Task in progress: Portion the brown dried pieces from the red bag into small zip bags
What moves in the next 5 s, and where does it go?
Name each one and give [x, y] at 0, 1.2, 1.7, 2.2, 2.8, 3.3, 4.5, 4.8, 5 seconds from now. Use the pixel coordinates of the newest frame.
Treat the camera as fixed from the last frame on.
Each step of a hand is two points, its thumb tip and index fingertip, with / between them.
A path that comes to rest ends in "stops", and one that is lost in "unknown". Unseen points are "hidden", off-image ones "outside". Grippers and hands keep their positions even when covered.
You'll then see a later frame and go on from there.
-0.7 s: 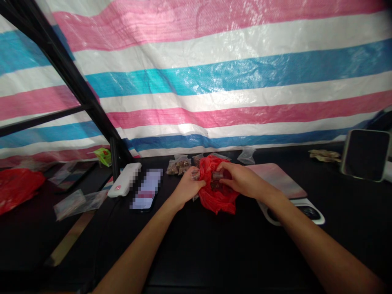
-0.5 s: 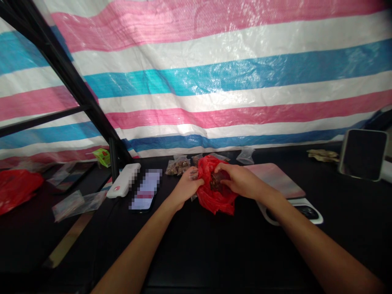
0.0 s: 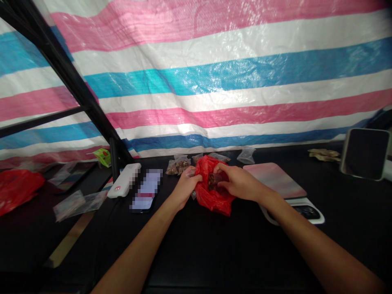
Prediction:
red plastic bag of dried pieces: [214, 187] [223, 187] [223, 187] [225, 184] [220, 173] [220, 178] [216, 179] stops
small clear plastic scoop cup: [215, 179] [206, 173] [214, 160] [226, 168] [229, 161] [225, 174] [218, 178] stops
small clear zip bag: [192, 181] [201, 179] [198, 173] [202, 179] [204, 185] [203, 183] [195, 176] stops
left hand: [203, 179]/[200, 174] [215, 179]/[212, 174] [208, 167]/[204, 166] [215, 183]/[205, 179] [214, 180]/[207, 183] [214, 182]/[203, 181] [205, 182]/[200, 174] stops
right hand: [222, 183]/[216, 177] [212, 176]/[204, 170] [220, 164]/[213, 154] [235, 170]/[223, 161] [227, 161]/[231, 159] [235, 175]/[227, 171] [225, 184]/[218, 178] [223, 184]/[218, 180] [223, 185]/[218, 182]

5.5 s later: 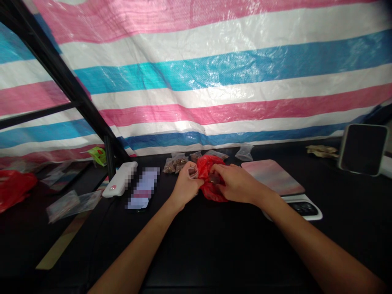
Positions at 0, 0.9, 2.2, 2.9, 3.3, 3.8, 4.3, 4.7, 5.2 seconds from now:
red plastic bag of dried pieces: [212, 178] [211, 174] [211, 175] [218, 174] [218, 174] [218, 174] [215, 179] [218, 183] [216, 185]
small clear plastic scoop cup: [215, 178] [214, 175] [218, 173] [201, 173] [205, 170] [217, 168] [225, 170] [227, 170] [221, 179]
small clear zip bag: [193, 175] [190, 177] [189, 177] [198, 177] [198, 176] [183, 170] [209, 193] [210, 197] [199, 177]
left hand: [204, 182]/[199, 173] [203, 174]/[196, 168] [198, 176]/[194, 168] [210, 176]/[207, 172] [213, 175]/[208, 170] [193, 161]/[188, 165] [214, 197]/[214, 194] [217, 206]/[216, 203] [205, 162]/[203, 169]
right hand: [220, 184]/[216, 180] [220, 182]/[214, 179] [224, 179]/[215, 174] [213, 177]/[192, 167] [212, 173]/[199, 165] [220, 170]/[215, 166] [236, 176]/[222, 171] [237, 174]/[225, 170] [214, 182]/[206, 169]

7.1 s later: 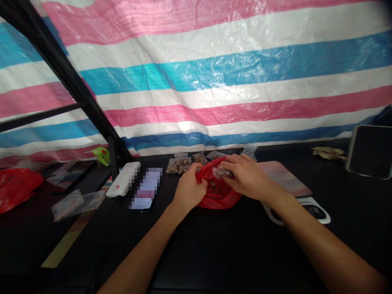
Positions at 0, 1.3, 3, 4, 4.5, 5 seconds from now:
small clear zip bag: [224, 173] hidden [251, 164] [226, 171] [258, 166] [259, 170]
left hand: [201, 180]/[204, 168] [199, 175]/[200, 166] [195, 168]/[189, 154] [196, 169]/[190, 155] [196, 170]/[191, 155] [197, 170]/[193, 157]

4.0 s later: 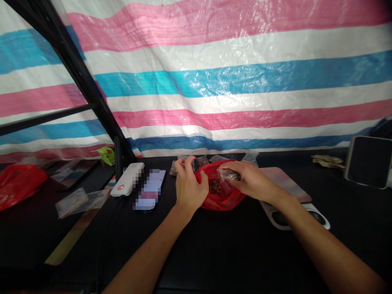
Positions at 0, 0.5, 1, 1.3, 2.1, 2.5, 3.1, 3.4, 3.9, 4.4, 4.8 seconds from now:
small clear zip bag: [229, 175] [260, 171] [261, 175] [262, 176] [262, 175] [264, 174] [246, 168] [239, 175] [239, 175] [232, 178] [239, 173]
left hand: [200, 172]/[195, 158] [200, 173]/[195, 158] [201, 173]/[197, 161] [201, 173]/[197, 161] [200, 174]/[197, 161] [200, 174]/[197, 160] [209, 185]/[215, 179] [214, 189]/[219, 182] [216, 186]/[218, 185] [219, 177]/[221, 177] [213, 183]/[217, 182]
right hand: [228, 177]/[218, 171] [261, 177]/[252, 173] [259, 177]/[244, 163] [265, 182]/[246, 165] [267, 184]/[246, 165] [266, 182]/[249, 168] [240, 173]/[232, 164] [232, 179]/[223, 170] [232, 180]/[225, 172] [226, 184]/[215, 170] [231, 176]/[224, 159]

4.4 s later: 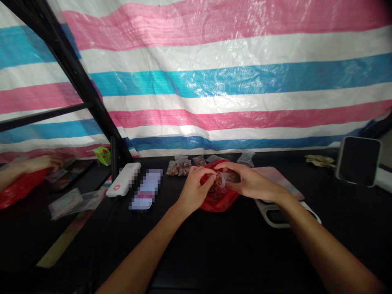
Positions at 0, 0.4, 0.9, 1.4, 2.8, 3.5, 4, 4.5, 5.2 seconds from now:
small clear zip bag: [227, 177] [235, 172] [234, 175] [226, 178] [232, 182] [259, 173] [274, 184] stops
left hand: [216, 177]/[218, 176] [210, 183]/[214, 182] [210, 184]/[212, 188] [215, 176]/[216, 168] [226, 183]/[223, 176] [206, 164]/[209, 155] [209, 167]/[202, 165] [196, 161]/[195, 162] [204, 176]/[202, 169]
right hand: [222, 184]/[212, 169] [227, 175]/[220, 159] [227, 175]/[220, 161] [220, 181]/[211, 163] [227, 188]/[218, 161] [258, 173]/[248, 168] [271, 166]/[257, 154] [273, 162]/[261, 153] [274, 161]/[263, 153]

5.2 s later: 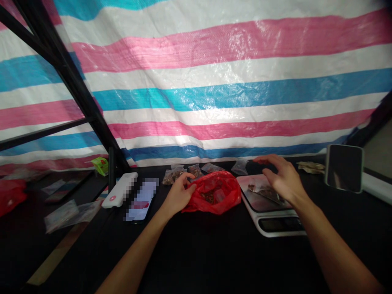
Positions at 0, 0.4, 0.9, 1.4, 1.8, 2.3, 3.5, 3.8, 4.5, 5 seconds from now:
small clear zip bag: [265, 192] [265, 192] [258, 186] [204, 180] [202, 183] [202, 187] [202, 188] [203, 189] [183, 177] [179, 175]
left hand: [198, 185]/[196, 178] [197, 186]/[198, 180] [190, 174]/[194, 174] [204, 183]/[203, 172] [196, 179]/[201, 175] [198, 177]/[201, 182] [200, 179]/[201, 179] [201, 179]/[202, 180] [175, 167]/[172, 168] [180, 178]/[175, 160]
right hand: [264, 169]/[254, 162] [265, 175]/[251, 166] [250, 180]/[243, 168] [203, 176]/[206, 172] [211, 175]/[209, 177] [211, 179]/[208, 171] [205, 179]/[206, 165] [205, 179]/[206, 169] [205, 183]/[203, 175] [231, 160]/[230, 165]

